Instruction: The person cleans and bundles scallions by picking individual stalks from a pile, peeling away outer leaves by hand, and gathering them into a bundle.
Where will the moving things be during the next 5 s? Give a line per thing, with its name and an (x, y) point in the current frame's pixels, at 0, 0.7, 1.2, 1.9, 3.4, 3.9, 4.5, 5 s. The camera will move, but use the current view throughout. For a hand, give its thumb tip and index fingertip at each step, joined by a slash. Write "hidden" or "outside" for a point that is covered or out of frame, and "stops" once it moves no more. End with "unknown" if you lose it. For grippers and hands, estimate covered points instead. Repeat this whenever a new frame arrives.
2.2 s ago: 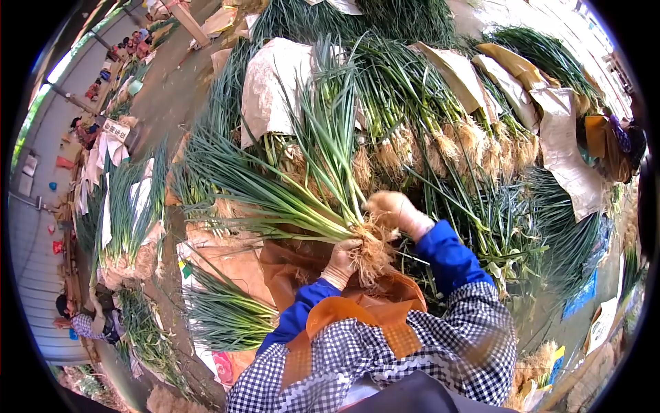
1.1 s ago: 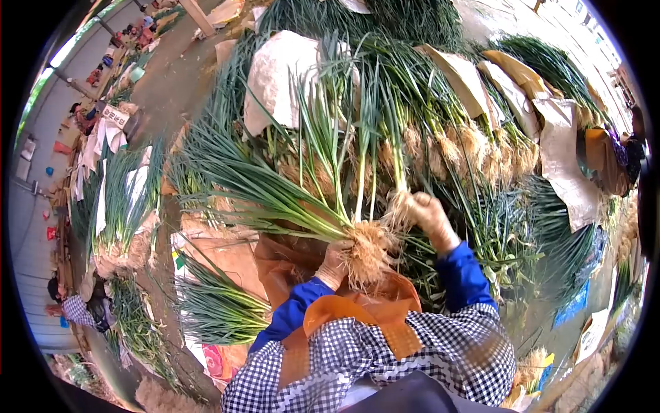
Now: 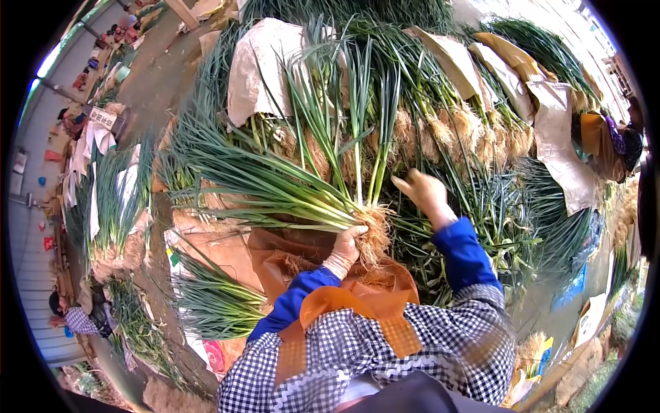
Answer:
large bunch of scallions: (315, 188) (315, 186) (309, 186) (310, 187) (298, 185) (287, 185) (185, 201) (113, 227)
left hand: (362, 228)/(366, 216) (354, 225)/(359, 219) (349, 226)/(354, 219) (348, 226)/(355, 217) (335, 223)/(343, 212) (322, 218)/(334, 204) (94, 223)/(96, 178) (33, 243)/(29, 212)
right hand: (396, 182)/(416, 184) (406, 188)/(398, 193) (365, 191)/(356, 194) (376, 222)/(381, 222) (378, 184)/(380, 179) (432, 240)/(432, 234) (275, 242)/(264, 232) (171, 244)/(150, 220)

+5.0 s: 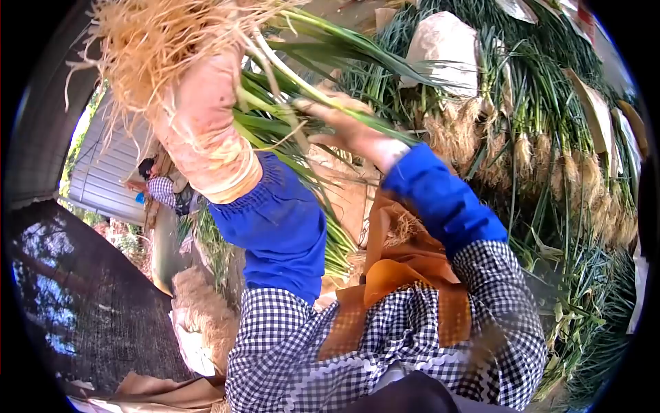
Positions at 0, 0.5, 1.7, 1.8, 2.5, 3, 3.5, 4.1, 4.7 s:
large bunch of scallions: (273, 93) (250, 129) (306, 231) (315, 231) (322, 214) stops
small bunch of scallions: hidden hidden hidden hidden (538, 92) (524, 142) (516, 146) (524, 156) (529, 152)
left hand: (187, 70)/(195, 51) (158, 87)/(163, 72) (353, 245)/(357, 241) (358, 245)/(367, 244) (370, 165)/(371, 155) (511, 209)/(515, 208) (494, 190)/(504, 197) (506, 206)/(514, 214) (517, 218)/(510, 209)
right hand: (311, 137)/(304, 110) (540, 241)/(541, 239) (468, 194)/(470, 184) (465, 189)/(470, 180) (534, 143)/(553, 161) (522, 213)/(525, 213) (521, 271)/(523, 271) (533, 230)/(529, 239) (523, 171)/(534, 184)

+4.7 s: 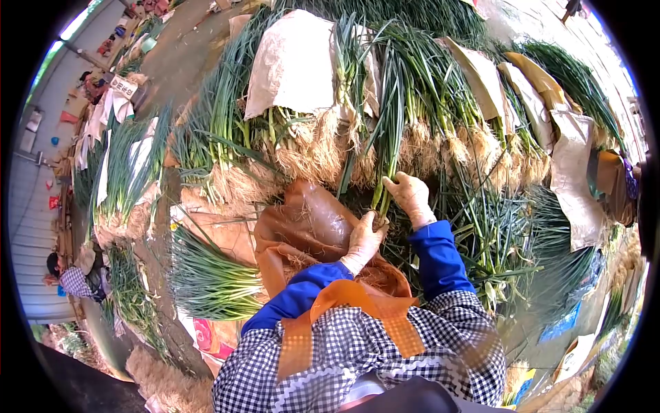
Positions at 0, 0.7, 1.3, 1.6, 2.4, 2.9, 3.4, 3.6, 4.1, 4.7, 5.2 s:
small bunch of scallions: (388, 160) (352, 164) (374, 163) (372, 164) (374, 163) (374, 164) (378, 163) (379, 162) (382, 163) stops
left hand: (388, 223)/(380, 216) (366, 217)/(371, 209) (376, 223)/(385, 220) (368, 220)/(374, 223) (374, 231)/(371, 213) (366, 233)/(370, 219) (372, 232)/(371, 210) (374, 236)/(370, 210) (381, 232)/(378, 214) stops
right hand: (384, 180)/(399, 186) (396, 183)/(385, 192) (397, 195)/(382, 197) (382, 212)/(379, 218) (394, 257)/(404, 255) (373, 230)/(373, 225) (415, 243)/(420, 238) (373, 224)/(381, 220) (402, 232)/(408, 221) (420, 252)/(425, 249) (382, 190)/(382, 198)

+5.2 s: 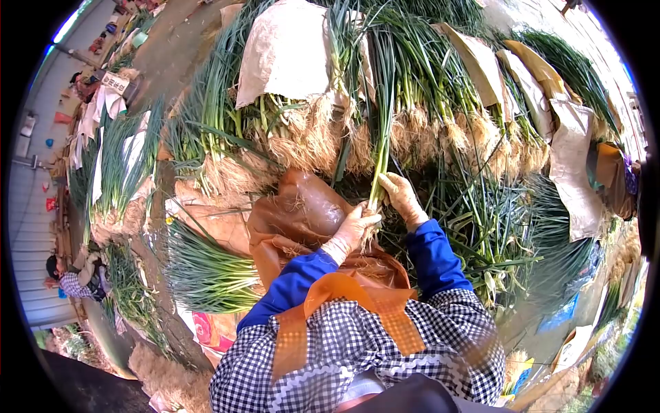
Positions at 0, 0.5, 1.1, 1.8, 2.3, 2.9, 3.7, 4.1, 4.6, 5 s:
small bunch of scallions: (383, 147) (379, 146) (373, 140) (376, 142) (378, 137) (330, 116) (352, 126) (350, 137) (357, 146) (356, 147)
left hand: (377, 216)/(376, 203) (372, 208)/(372, 198) (369, 195)/(382, 198) (368, 201)/(376, 204) (379, 204)/(385, 198) (356, 181)/(357, 175) (383, 208)/(379, 205) (378, 205)/(374, 203) (385, 211)/(384, 201) (381, 208)/(381, 201)
right hand: (379, 178)/(380, 185) (423, 264)/(429, 264) (417, 239)/(420, 232) (389, 190)/(384, 194) (400, 168)/(408, 160) (406, 121)/(412, 124) (391, 197)/(400, 207) (420, 242)/(424, 242) (393, 161)/(393, 163) (391, 171)/(399, 185)

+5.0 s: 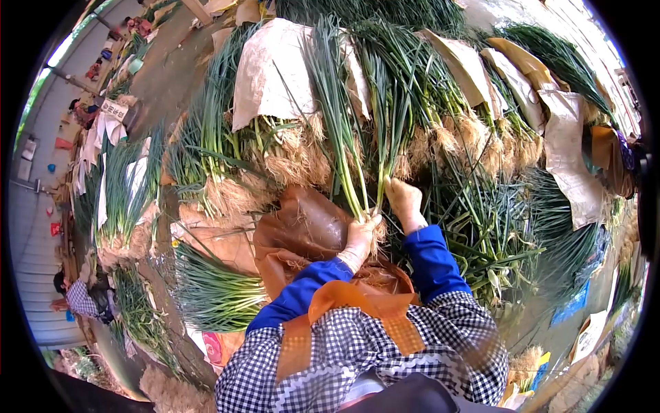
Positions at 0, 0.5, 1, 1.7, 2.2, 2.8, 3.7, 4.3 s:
left hand: (379, 217)/(379, 209) (379, 217)/(377, 209) (365, 207)/(372, 208) (364, 207)/(371, 206) (361, 203)/(368, 205) (371, 213)/(373, 208) (380, 221)/(379, 217) (379, 220)/(381, 215)
right hand: (386, 180)/(395, 192) (382, 173)/(392, 179) (412, 218)/(404, 216) (398, 217)/(396, 215) (399, 263)/(403, 255) (377, 188)/(377, 190) (396, 192)/(391, 195) (407, 168)/(394, 178)

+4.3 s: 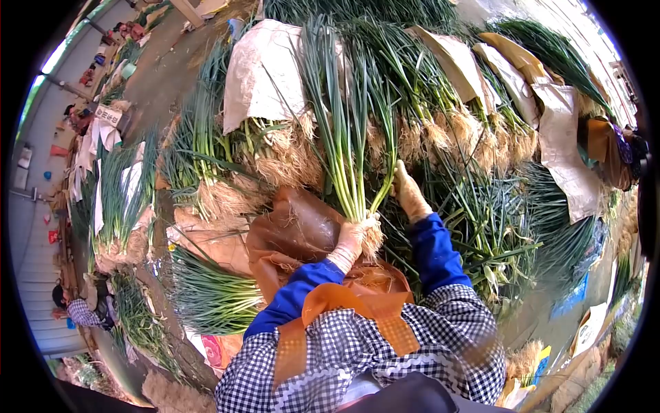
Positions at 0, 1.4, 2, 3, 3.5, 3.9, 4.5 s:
small bunch of scallions: (350, 160) (349, 164) (349, 166) (351, 162) (355, 163) (328, 134) (268, 154)
left hand: (372, 219)/(373, 213) (369, 220)/(369, 215) (370, 220)/(368, 212) (366, 216)/(367, 210) (369, 224)/(370, 210) (329, 203)/(345, 182) (338, 193)/(338, 184)
right hand: (398, 165)/(386, 176) (410, 269)/(422, 266) (374, 224)/(379, 224) (417, 257)/(422, 257) (375, 248)/(378, 247) (408, 221)/(408, 211) (372, 138)/(382, 141)

